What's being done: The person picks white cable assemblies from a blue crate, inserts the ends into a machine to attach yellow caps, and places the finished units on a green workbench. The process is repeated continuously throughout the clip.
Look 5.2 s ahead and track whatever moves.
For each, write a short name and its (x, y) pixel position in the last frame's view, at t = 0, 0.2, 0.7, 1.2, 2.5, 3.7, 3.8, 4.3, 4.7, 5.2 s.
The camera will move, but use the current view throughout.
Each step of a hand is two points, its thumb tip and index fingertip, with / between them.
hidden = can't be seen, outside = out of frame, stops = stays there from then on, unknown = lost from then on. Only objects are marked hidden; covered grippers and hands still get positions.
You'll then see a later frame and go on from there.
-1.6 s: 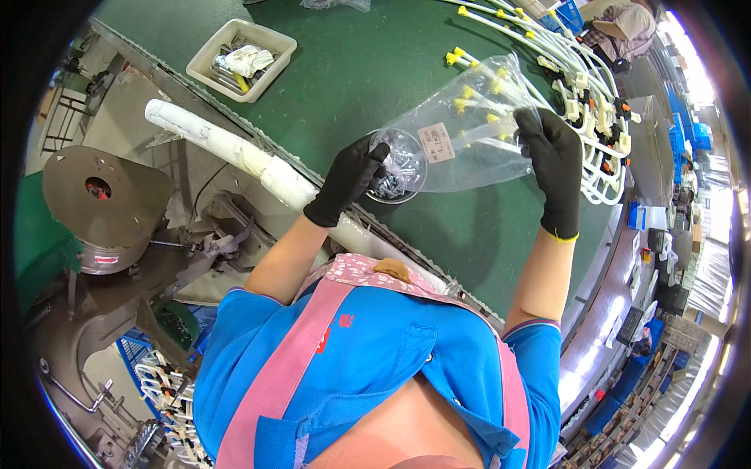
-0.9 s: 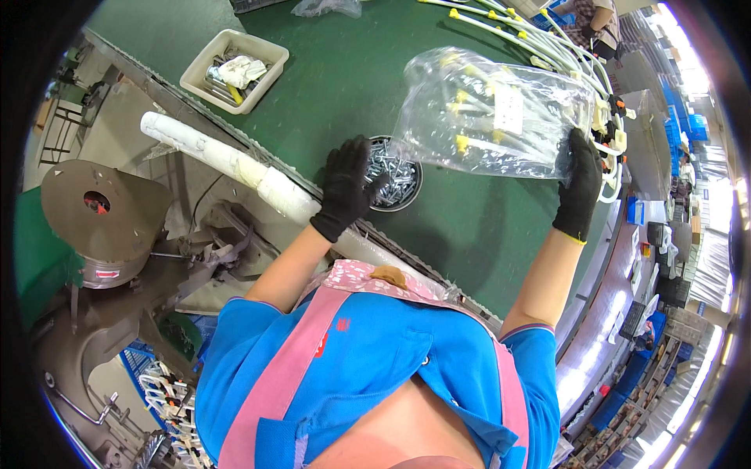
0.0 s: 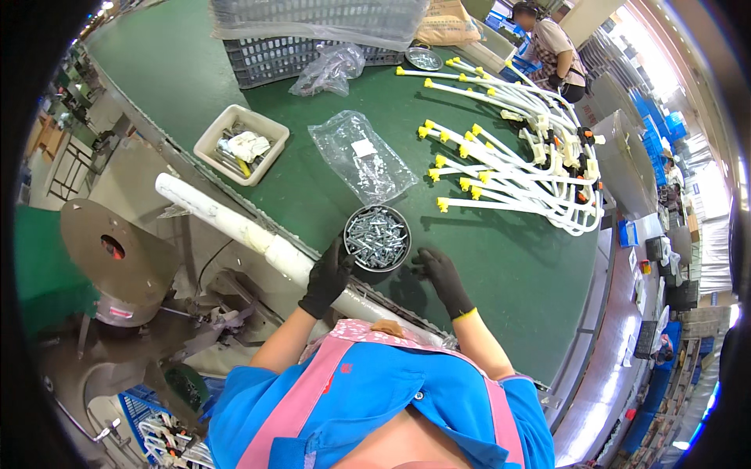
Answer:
left hand: (351, 258)/(338, 238) (345, 267)/(335, 249) (333, 391)/(325, 380) (323, 452)/(312, 442) outside outside outside outside outside outside
right hand: (423, 252)/(416, 254) (427, 291)/(419, 291) (384, 375)/(379, 374) (323, 426)/(324, 425) outside outside outside unknown

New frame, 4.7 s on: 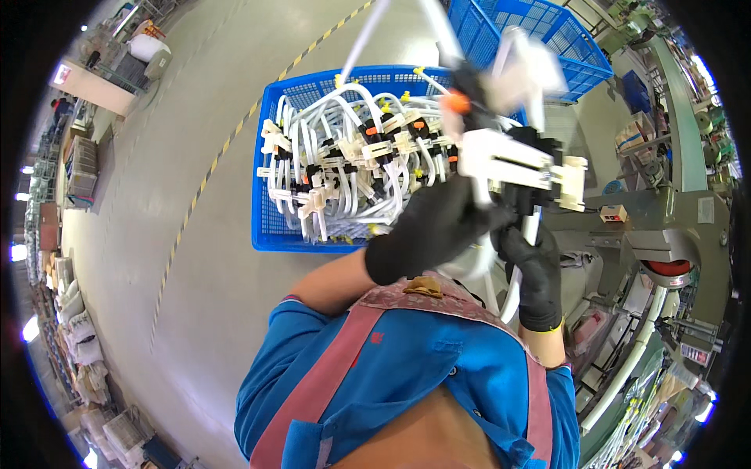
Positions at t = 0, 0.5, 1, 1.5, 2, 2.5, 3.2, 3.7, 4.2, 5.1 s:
white U-shaped tube with yellow caps: (530, 170) (614, 289) (634, 315) (635, 342) (599, 360) (534, 381) (572, 379) (584, 350) (580, 334) (588, 325)
white U-shaped tube with yellow caps: (469, 100) (604, 246) (643, 278) (641, 337) (588, 379) (535, 410) (574, 389) (590, 360) (587, 347) (583, 335)
white U-shaped tube with yellow caps: (372, 135) (376, 140) (324, 110) (517, 333) (568, 367) (518, 403) (561, 387) (584, 358) (580, 348) (569, 340)
left hand: (500, 220)/(479, 189) (397, 203)/(379, 184) (356, 164)/(360, 161) (548, 390)/(544, 381) (545, 398)/(552, 374) (518, 420)/(545, 383) (545, 395)/(565, 365) (550, 361)/(564, 345) (528, 339)/(545, 322) (534, 351)/(558, 330)
right hand: (506, 235)/(494, 214) (576, 334)/(569, 297) (598, 350)/(589, 324) (605, 382)/(597, 346) (579, 391)/(571, 373) (513, 430)/(516, 410) (575, 382)/(586, 377) (564, 358)/(566, 356) (609, 346)/(615, 343) (628, 306)/(634, 298)

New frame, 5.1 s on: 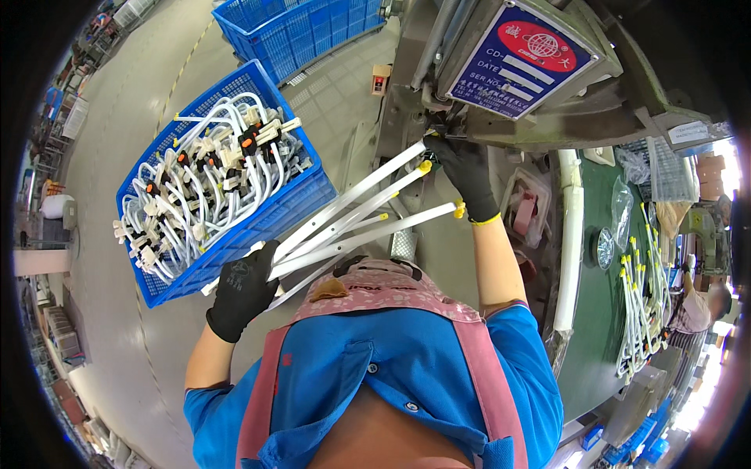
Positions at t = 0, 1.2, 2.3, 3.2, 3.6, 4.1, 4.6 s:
white U-shaped tube with yellow caps: (334, 213) (352, 229) (339, 218) (342, 223) (357, 242) (361, 244) (356, 250)
white U-shaped tube with yellow caps: (340, 229) (354, 236) (341, 237) (346, 238) (346, 234) (345, 213) (342, 218)
white U-shaped tube with yellow caps: (350, 244) (361, 254) (351, 252) (357, 247) (365, 262) (364, 270) (360, 273)
left hand: (273, 280)/(275, 244) (293, 286)/(298, 250) (289, 286)/(287, 251) (297, 285)/(289, 256) (288, 294)/(289, 262) (274, 292)/(278, 257) (273, 295)/(281, 260)
right hand: (431, 149)/(428, 134) (443, 161)/(440, 151) (417, 153)/(418, 141) (413, 190)/(413, 182) (430, 177)/(429, 169) (433, 146)/(434, 138) (430, 149)/(434, 139)

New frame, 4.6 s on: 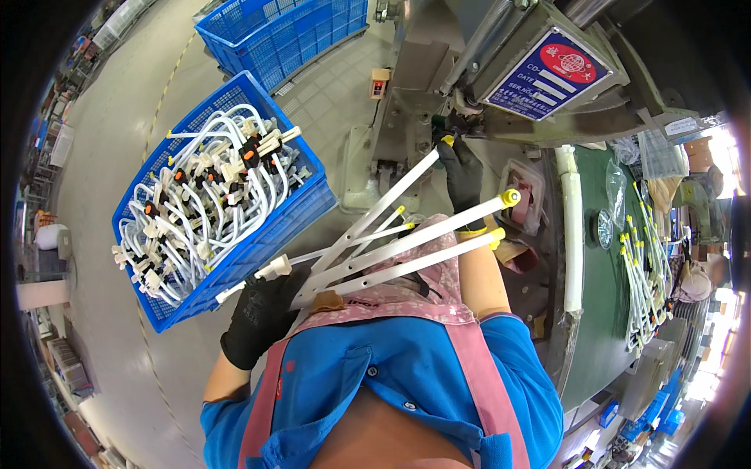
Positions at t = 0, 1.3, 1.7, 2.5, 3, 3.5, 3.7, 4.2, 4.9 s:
white U-shaped tube with yellow caps: (381, 252) (355, 249) (324, 232) (320, 210) (321, 208) (332, 173) (325, 174) (322, 185) (319, 203)
white U-shaped tube with yellow caps: (364, 223) (333, 224) (315, 232) (314, 209) (317, 214) (325, 182) (321, 178) (318, 190) (326, 216)
white U-shaped tube with yellow caps: (387, 274) (373, 276) (356, 269) (350, 252) (355, 246) (355, 214) (353, 202) (347, 211) (343, 215)
left hand: (301, 306)/(306, 270) (294, 312)/(287, 274) (299, 313)/(283, 284) (291, 293)/(272, 259) (296, 297)/(273, 261) (298, 259)/(274, 218) (292, 254)/(274, 214) (289, 269)/(275, 229) (292, 295)/(288, 248)
right hand: (441, 148)/(442, 139) (475, 220)/(462, 215) (452, 200)/(434, 205) (421, 198)/(425, 187) (426, 192)/(425, 173) (445, 151)/(448, 150) (434, 145)/(436, 141) (426, 141)/(427, 127) (421, 141)/(416, 133)

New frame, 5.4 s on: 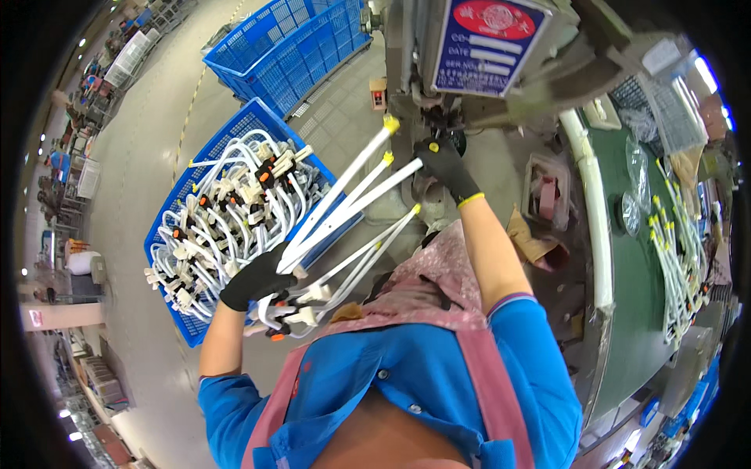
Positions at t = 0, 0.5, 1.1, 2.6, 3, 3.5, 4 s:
white U-shaped tube with yellow caps: (329, 202) (332, 205) (321, 207) (362, 402) (373, 333) (344, 316) (372, 317)
white U-shaped tube with yellow caps: (334, 213) (339, 219) (326, 222) (371, 422) (382, 336) (349, 317) (380, 312)
white U-shaped tube with yellow caps: (346, 215) (353, 224) (346, 223) (378, 436) (391, 336) (349, 312) (386, 320)
left hand: (294, 281)/(295, 242) (309, 288)/(309, 254) (307, 287)/(305, 257) (263, 414)/(255, 404) (333, 363)/(309, 346) (375, 374)/(358, 355) (365, 394)/(355, 373)
right hand: (417, 158)/(415, 151) (422, 164)/(429, 161) (448, 217)/(446, 219) (401, 273)/(366, 274) (361, 327)/(352, 330) (378, 267)/(363, 258) (433, 183)/(431, 173)

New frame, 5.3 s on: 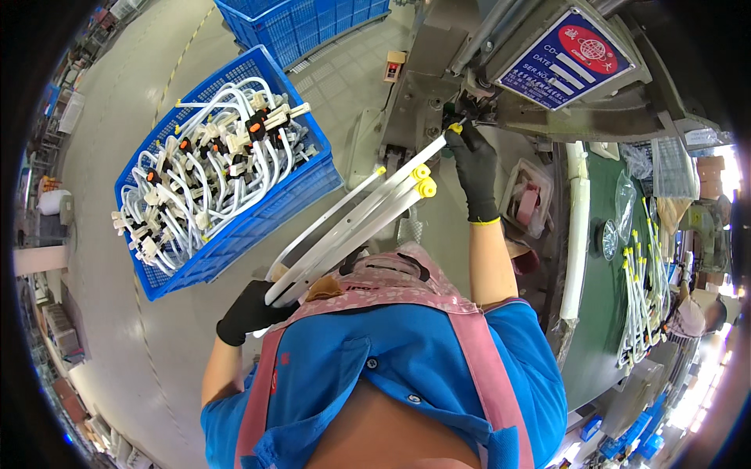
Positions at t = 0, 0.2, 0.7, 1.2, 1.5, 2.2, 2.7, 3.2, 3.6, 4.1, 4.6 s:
white U-shaped tube with yellow caps: (334, 246) (338, 246) (342, 242) (341, 231) (357, 208) (351, 200) (354, 198) (350, 190) (350, 178) (347, 179) (344, 184)
white U-shaped tube with yellow caps: (350, 223) (352, 222) (351, 228) (349, 214) (354, 199) (357, 198) (357, 202) (354, 194) (352, 185) (350, 189) (347, 192)
white U-shaped tube with yellow caps: (346, 249) (349, 247) (354, 248) (356, 235) (368, 219) (369, 205) (365, 214) (369, 195) (366, 189) (360, 190) (358, 193)
left hand: (293, 314)/(292, 300) (297, 306)/(295, 299) (302, 308)/(299, 296) (303, 296)/(302, 276) (315, 271)/(314, 244) (313, 264)/(315, 234) (316, 262)/(317, 237) (316, 252)/(313, 219) stops
right hand: (451, 137)/(453, 128) (445, 143)/(448, 135) (422, 191)/(419, 175) (421, 161)/(430, 151) (449, 139)/(451, 140) (446, 138)/(446, 133) (450, 161)/(451, 147) (460, 137)/(460, 130) (451, 131)/(452, 127) (441, 137)/(444, 132) (439, 168)/(437, 167)

